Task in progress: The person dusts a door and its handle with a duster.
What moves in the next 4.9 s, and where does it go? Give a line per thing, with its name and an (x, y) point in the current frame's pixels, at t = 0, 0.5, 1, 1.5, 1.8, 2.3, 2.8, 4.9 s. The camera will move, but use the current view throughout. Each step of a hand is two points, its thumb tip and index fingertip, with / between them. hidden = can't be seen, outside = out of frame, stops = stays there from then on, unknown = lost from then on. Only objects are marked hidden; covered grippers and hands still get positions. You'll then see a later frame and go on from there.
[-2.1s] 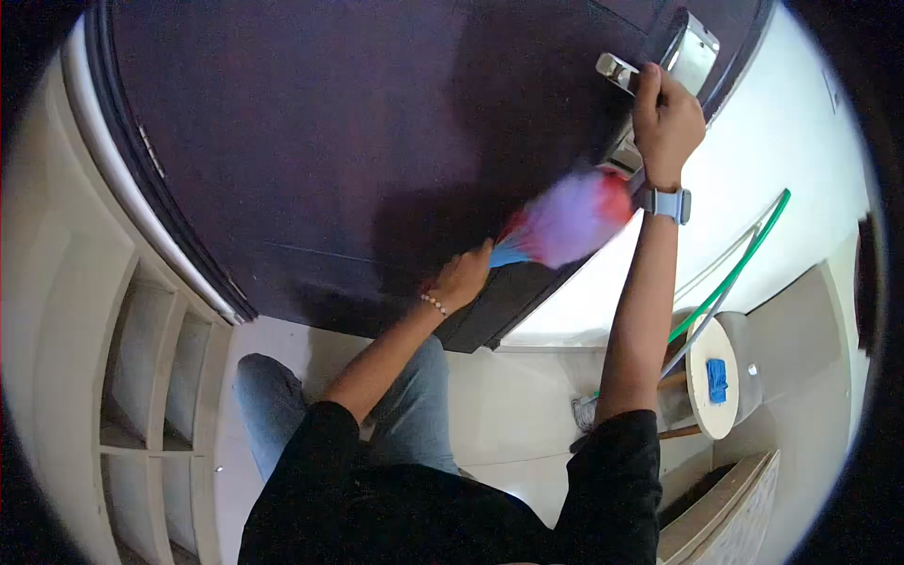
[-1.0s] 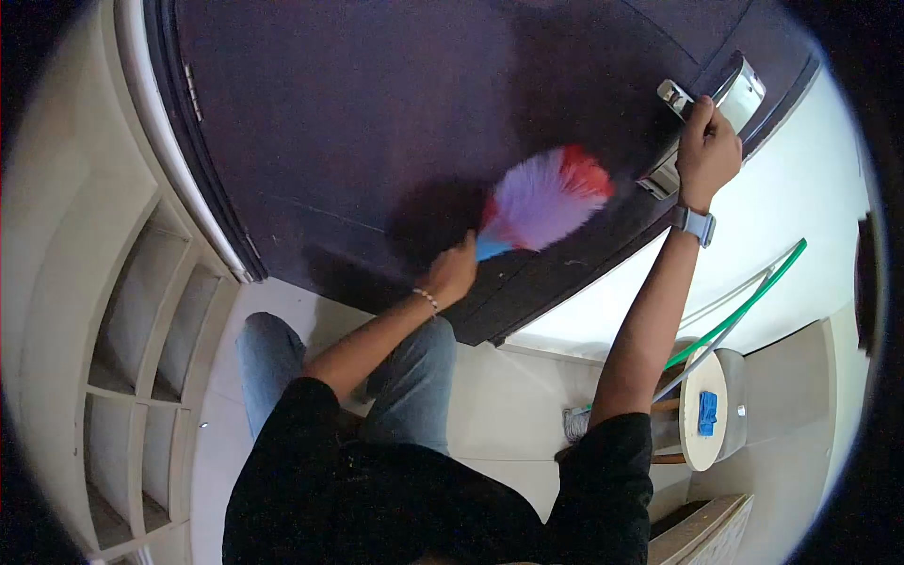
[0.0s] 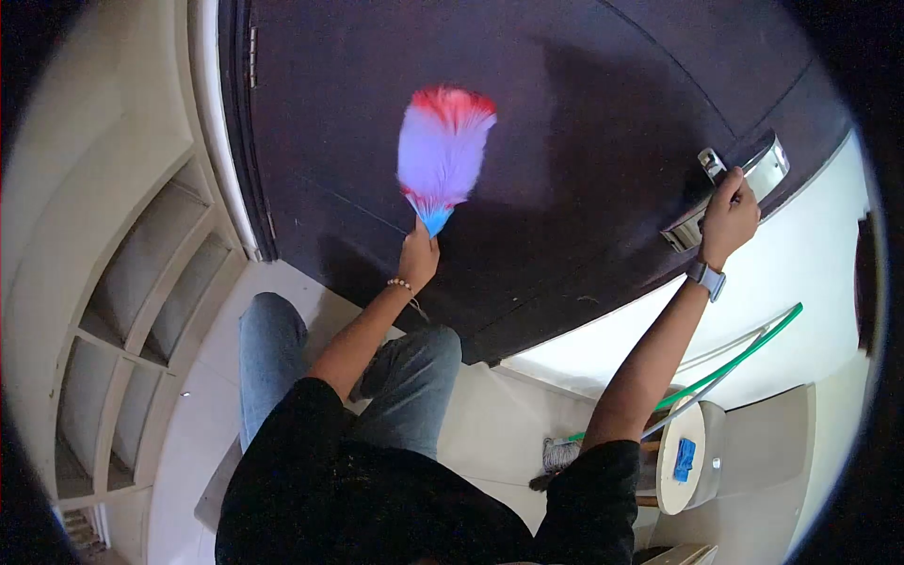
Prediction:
purple and red feather duster: (441, 162) (406, 177) (360, 177) (341, 142) (380, 160) (329, 146) (319, 132) (292, 178)
left hand: (429, 240)/(428, 221) (411, 250)/(407, 229) (387, 243)/(375, 223) (360, 213)/(348, 194) (344, 213)/(334, 200) (318, 201)/(313, 192) (314, 188)/(309, 180) (320, 211)/(312, 206)
right hand: (735, 167)/(728, 176) (735, 169)/(728, 179) (735, 168)/(730, 176) (736, 172)/(732, 179) (745, 187)/(745, 184) (758, 195)/(761, 199) (761, 196)/(763, 196) (774, 218)/(774, 208)

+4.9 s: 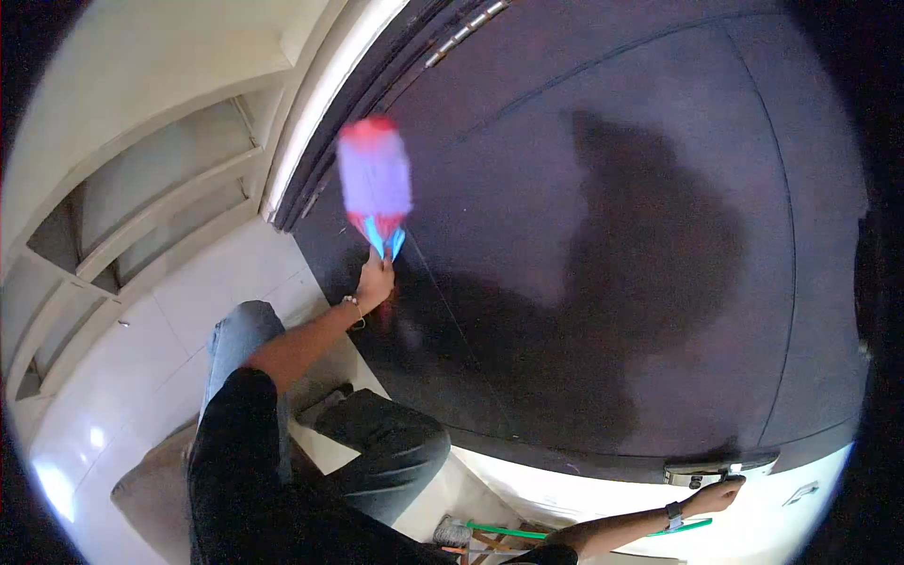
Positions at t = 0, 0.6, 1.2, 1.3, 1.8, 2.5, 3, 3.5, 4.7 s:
purple and red feather duster: (377, 191) (386, 201) (470, 292) (472, 286) (473, 314) (464, 293) (479, 321) (483, 328) (585, 451)
left hand: (389, 252)/(381, 238) (398, 275)/(392, 254) (399, 282)/(404, 265) (403, 288)/(412, 268) (409, 301)/(417, 281) (410, 311)/(413, 299) (439, 347)/(441, 338) (450, 372)/(456, 354) (531, 447)/(543, 432)

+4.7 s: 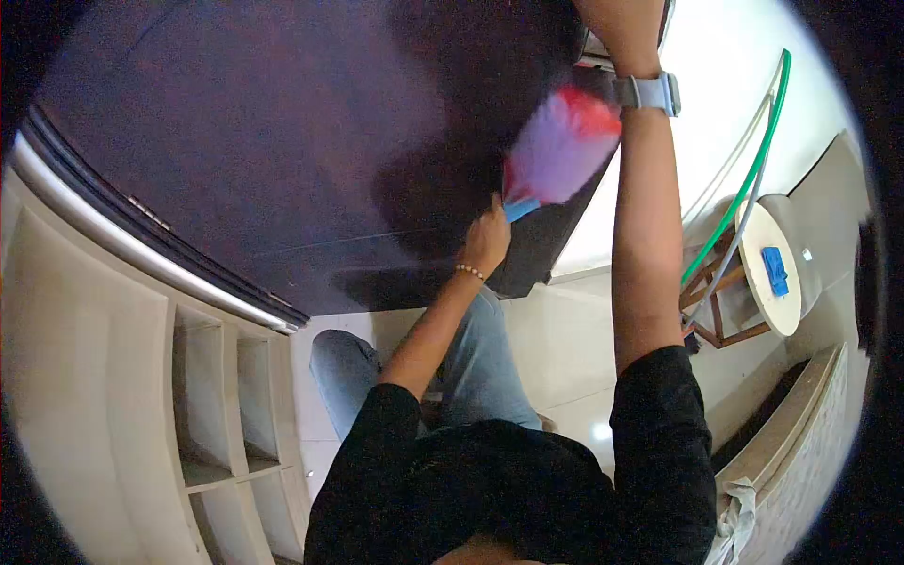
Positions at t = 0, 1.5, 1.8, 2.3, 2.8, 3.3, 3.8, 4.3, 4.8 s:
purple and red feather duster: (551, 158) (386, 245) (367, 234) (355, 255) (363, 261) (347, 275) (295, 268) (293, 265) (267, 278)
left hand: (501, 220)/(494, 199) (347, 286)/(344, 271) (342, 284)/(339, 268) (392, 298)/(383, 292) (402, 297)/(386, 287) (391, 277)/(386, 275) (338, 273)/(339, 272) (335, 269)/(328, 267) (297, 267)/(297, 268)

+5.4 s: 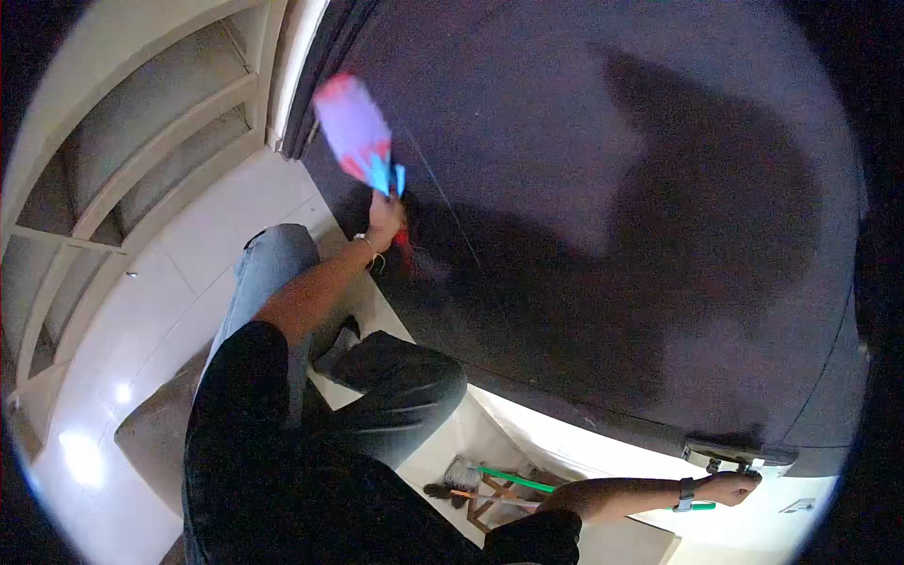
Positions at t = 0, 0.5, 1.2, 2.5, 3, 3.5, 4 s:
purple and red feather duster: (360, 144) (358, 150) (377, 175) (395, 208) (398, 226) (443, 235) (413, 235)
left hand: (393, 191)/(391, 187) (392, 194)/(395, 194) (411, 237)/(408, 221) (418, 274)/(424, 273) (417, 287)/(417, 284) (433, 293)/(432, 289) (436, 295)/(436, 294)

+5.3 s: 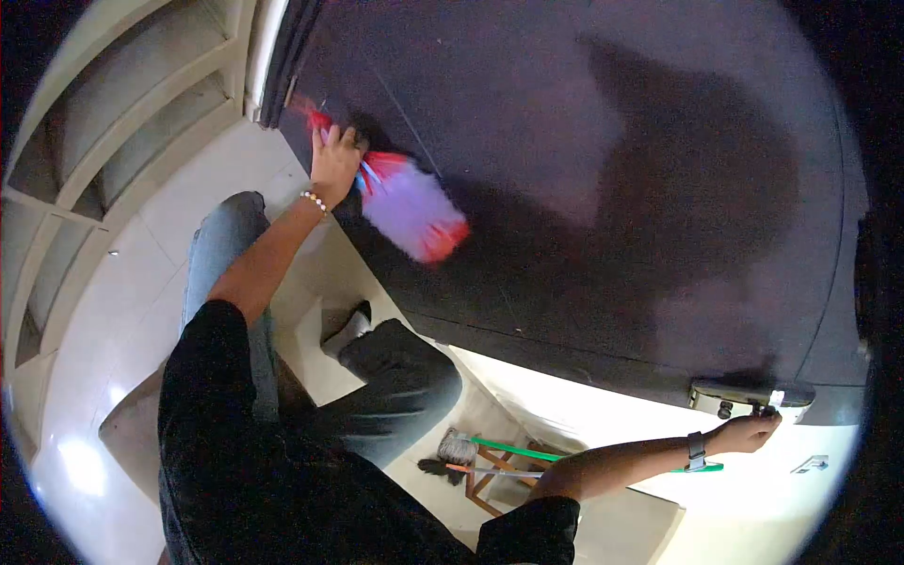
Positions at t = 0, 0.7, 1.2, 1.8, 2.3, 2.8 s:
purple and red feather duster: (398, 198) (408, 168) (422, 149) (420, 194) (427, 229) (391, 236)
left hand: (354, 153)/(357, 144) (343, 150)/(357, 131) (348, 145)/(361, 129) (361, 167)/(381, 148) (380, 194)/(392, 186) (364, 210)/(368, 203)

